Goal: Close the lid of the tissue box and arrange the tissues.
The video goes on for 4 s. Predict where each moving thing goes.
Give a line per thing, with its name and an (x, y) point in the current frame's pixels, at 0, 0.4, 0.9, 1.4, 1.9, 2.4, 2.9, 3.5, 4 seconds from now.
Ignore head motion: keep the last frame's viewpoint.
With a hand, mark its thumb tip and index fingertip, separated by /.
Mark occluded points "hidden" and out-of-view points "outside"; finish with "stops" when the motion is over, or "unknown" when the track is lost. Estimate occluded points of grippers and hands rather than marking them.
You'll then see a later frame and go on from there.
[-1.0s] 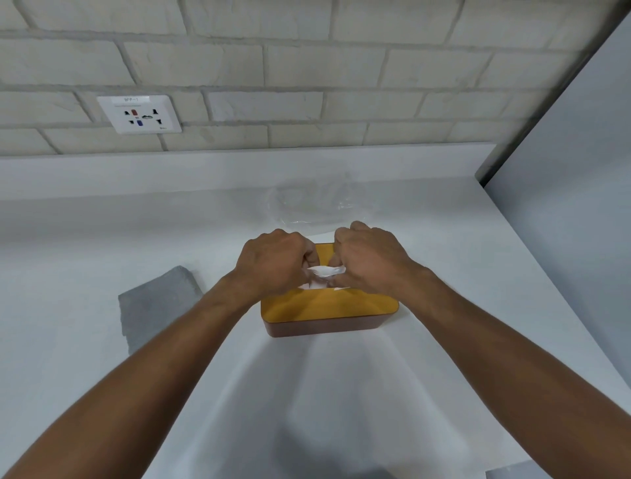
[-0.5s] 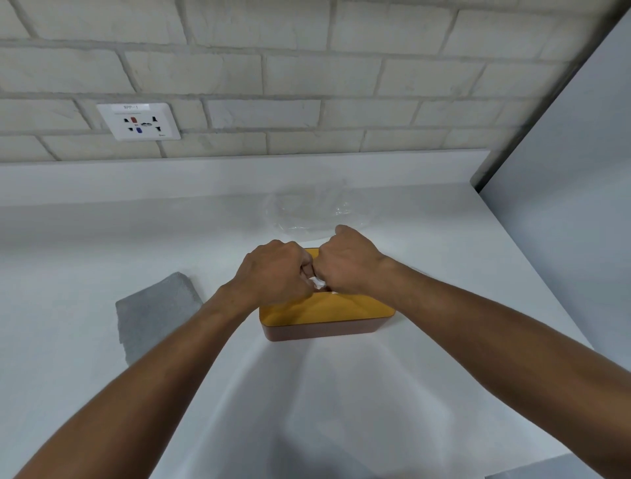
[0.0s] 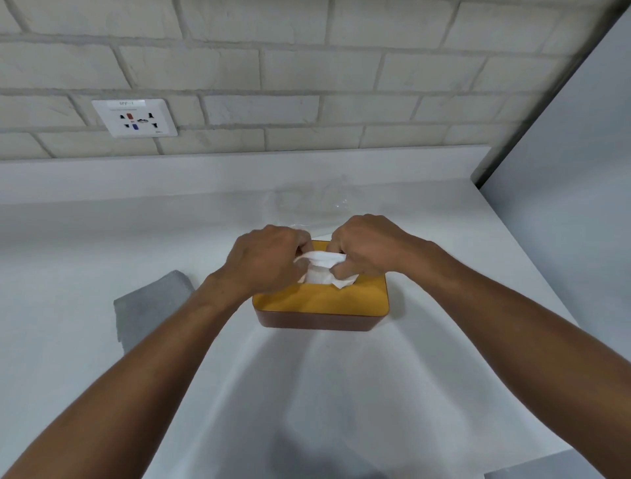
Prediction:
white tissue sheet: (323, 268) (322, 262) (324, 262) (324, 259) (326, 256) (327, 250) (334, 206) (335, 175) (334, 194)
left hand: (307, 256)/(308, 256) (311, 271)/(315, 239) (308, 259)/(310, 245) (310, 248)/(306, 243) (311, 251)/(308, 247) (317, 244)/(313, 231) (296, 182)/(293, 171) (279, 153)/(293, 128) (325, 265)/(318, 254)
right hand: (337, 272)/(343, 264) (336, 267)/(345, 263) (332, 277)/(336, 259) (339, 263)/(350, 258) (338, 267)/(358, 255) (339, 259)/(342, 237) (371, 184)/(371, 172) (374, 151)/(375, 147) (354, 272)/(361, 266)

